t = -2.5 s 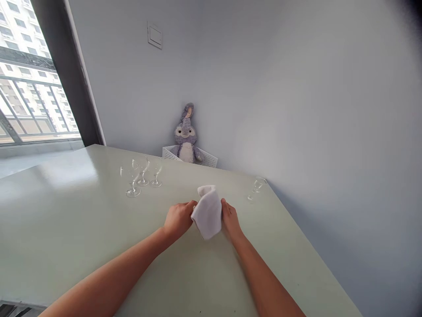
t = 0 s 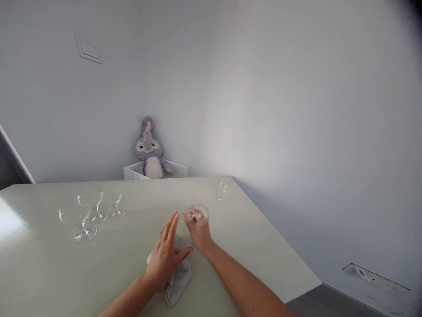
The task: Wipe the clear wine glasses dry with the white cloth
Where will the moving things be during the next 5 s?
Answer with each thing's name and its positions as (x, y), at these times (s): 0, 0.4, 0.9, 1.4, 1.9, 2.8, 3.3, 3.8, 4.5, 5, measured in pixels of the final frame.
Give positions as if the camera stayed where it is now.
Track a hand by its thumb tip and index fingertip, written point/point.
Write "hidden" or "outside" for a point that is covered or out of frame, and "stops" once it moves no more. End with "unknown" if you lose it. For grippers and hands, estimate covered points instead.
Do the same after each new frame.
white cloth: (177, 278) (177, 278) (177, 278) (169, 267) (164, 283) (187, 212) (194, 235) (166, 241) (177, 243) (183, 240)
clear wine glass: (196, 216) (213, 193) (208, 196) stops
clear wine glass: (115, 205) (115, 205) (115, 205) (115, 205) (114, 203) (142, 216) (146, 219) (162, 224) (170, 232) (173, 235)
left hand: (188, 247)/(180, 218) (185, 253)/(189, 234) (165, 228)/(168, 219) (118, 221)/(106, 219) (126, 201)/(110, 203) (142, 218)/(131, 209) (146, 221)/(137, 210) (160, 229)/(161, 218) (164, 235)/(171, 224) (171, 245)/(174, 241)
right hand: (184, 217)/(183, 215) (210, 198)/(209, 199) (210, 208)/(212, 206) (169, 235)/(179, 245) (172, 248)/(183, 252) (203, 206)/(202, 206) (201, 209)/(190, 213) (177, 233)/(174, 227) (178, 226)/(174, 238) (181, 232)/(185, 246)

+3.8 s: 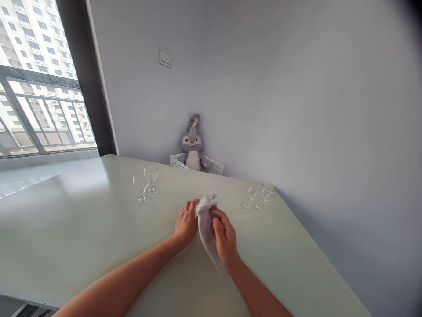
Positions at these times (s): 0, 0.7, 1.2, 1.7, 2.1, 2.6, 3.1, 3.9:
white cloth: (207, 225) (214, 230) (221, 230) (216, 231) (215, 230) (213, 228) (222, 209) (218, 206)
clear wine glass: (200, 210) (207, 218) (210, 222) (210, 222) (208, 219) (209, 215) (205, 211) (212, 212)
left hand: (199, 213)/(200, 204) (202, 219)/(209, 212) (209, 230)/(210, 228) (207, 226)/(201, 233) (205, 225)/(205, 218) (202, 219)/(207, 209) (198, 213)/(198, 209) (208, 221)/(208, 207)
right hand: (219, 221)/(215, 214) (218, 215)/(212, 225) (221, 222)/(222, 236) (214, 230)/(216, 240) (214, 226)/(210, 230) (214, 222)/(211, 226) (228, 216)/(221, 214) (232, 209)/(216, 205)

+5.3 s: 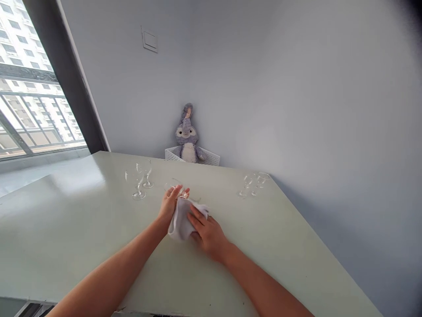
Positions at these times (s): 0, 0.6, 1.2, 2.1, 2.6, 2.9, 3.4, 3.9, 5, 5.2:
white cloth: (185, 218) (184, 234) (184, 234) (184, 234) (178, 229) (201, 210) (198, 216) (209, 218) (223, 192) (198, 210)
clear wine glass: (178, 193) (214, 218) (237, 182) (232, 183) stops
clear wine glass: (135, 183) (135, 183) (135, 183) (135, 183) (135, 183) (168, 182) (194, 207) (204, 209) (189, 197) (199, 208)
left hand: (179, 186)/(180, 188) (216, 231)/(208, 202) (188, 197)/(181, 185) (134, 180)/(121, 179) (144, 180)/(128, 178) (173, 188)/(159, 176) (199, 213)/(201, 196) (200, 214)/(198, 216) (189, 202)/(184, 213) (197, 220)/(193, 222)
right hand: (191, 234)/(186, 216) (206, 214)/(205, 214) (231, 191)/(232, 195) (232, 203)/(231, 203) (180, 245)/(178, 246) (215, 201)/(211, 208) (198, 216)/(194, 215) (210, 218)/(206, 215) (216, 204)/(215, 197) (200, 217)/(196, 208)

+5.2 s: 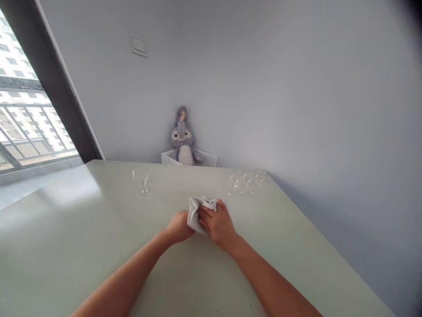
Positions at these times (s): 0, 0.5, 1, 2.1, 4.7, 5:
white cloth: (198, 214) (212, 210) (203, 225) (195, 253) (218, 211) (199, 224)
clear wine glass: (200, 211) (208, 207) (203, 203) (199, 219) (250, 192) (250, 192)
clear wine glass: (142, 180) (142, 180) (142, 180) (142, 180) (196, 203) (198, 207)
left hand: (198, 224)/(195, 226) (203, 214)/(203, 203) (202, 209)/(202, 198) (203, 221)/(193, 206) (194, 210)/(192, 194) (193, 212)/(194, 195)
right hand: (201, 221)/(196, 212) (221, 202)/(208, 202) (207, 213)/(202, 216) (206, 218)/(203, 212) (219, 210)/(218, 193) (201, 224)/(197, 204)

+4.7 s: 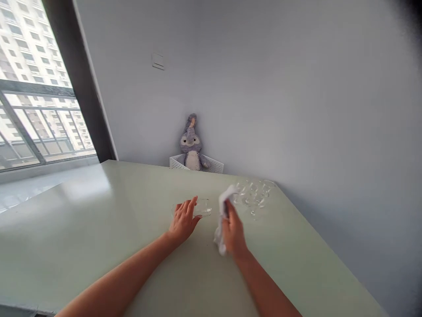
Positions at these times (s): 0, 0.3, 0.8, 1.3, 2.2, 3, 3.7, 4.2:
white cloth: (224, 217) (205, 229) (210, 229) (211, 230) (212, 225) (214, 225) (212, 225) (213, 217)
clear wine glass: (202, 208) (205, 211) (209, 216) (211, 220) (213, 216) (210, 217) (208, 217) (205, 217)
left hand: (200, 215)/(198, 198) (198, 216)/(200, 200) (204, 223)/(208, 209) (203, 226)/(209, 210) (201, 220)/(206, 209) (202, 224)/(203, 215) (202, 225)/(202, 217) (200, 225)/(198, 224)
right hand: (225, 217)/(224, 200) (206, 229)/(203, 209) (213, 219)/(207, 219) (212, 220)/(208, 222) (212, 220)/(209, 221) (210, 231)/(208, 228) (211, 222)/(209, 224) (209, 230)/(206, 228)

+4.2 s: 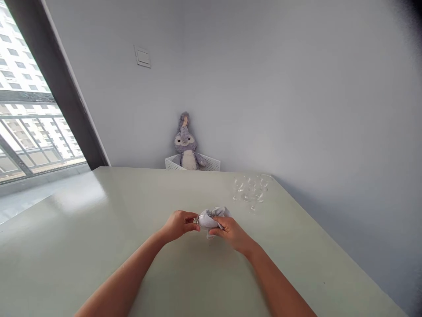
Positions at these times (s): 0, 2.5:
white cloth: (214, 218) (206, 241)
clear wine glass: (205, 220) (195, 210)
left hand: (201, 228)/(199, 226) (196, 215)/(199, 206)
right hand: (210, 232)/(207, 229) (205, 220)/(201, 225)

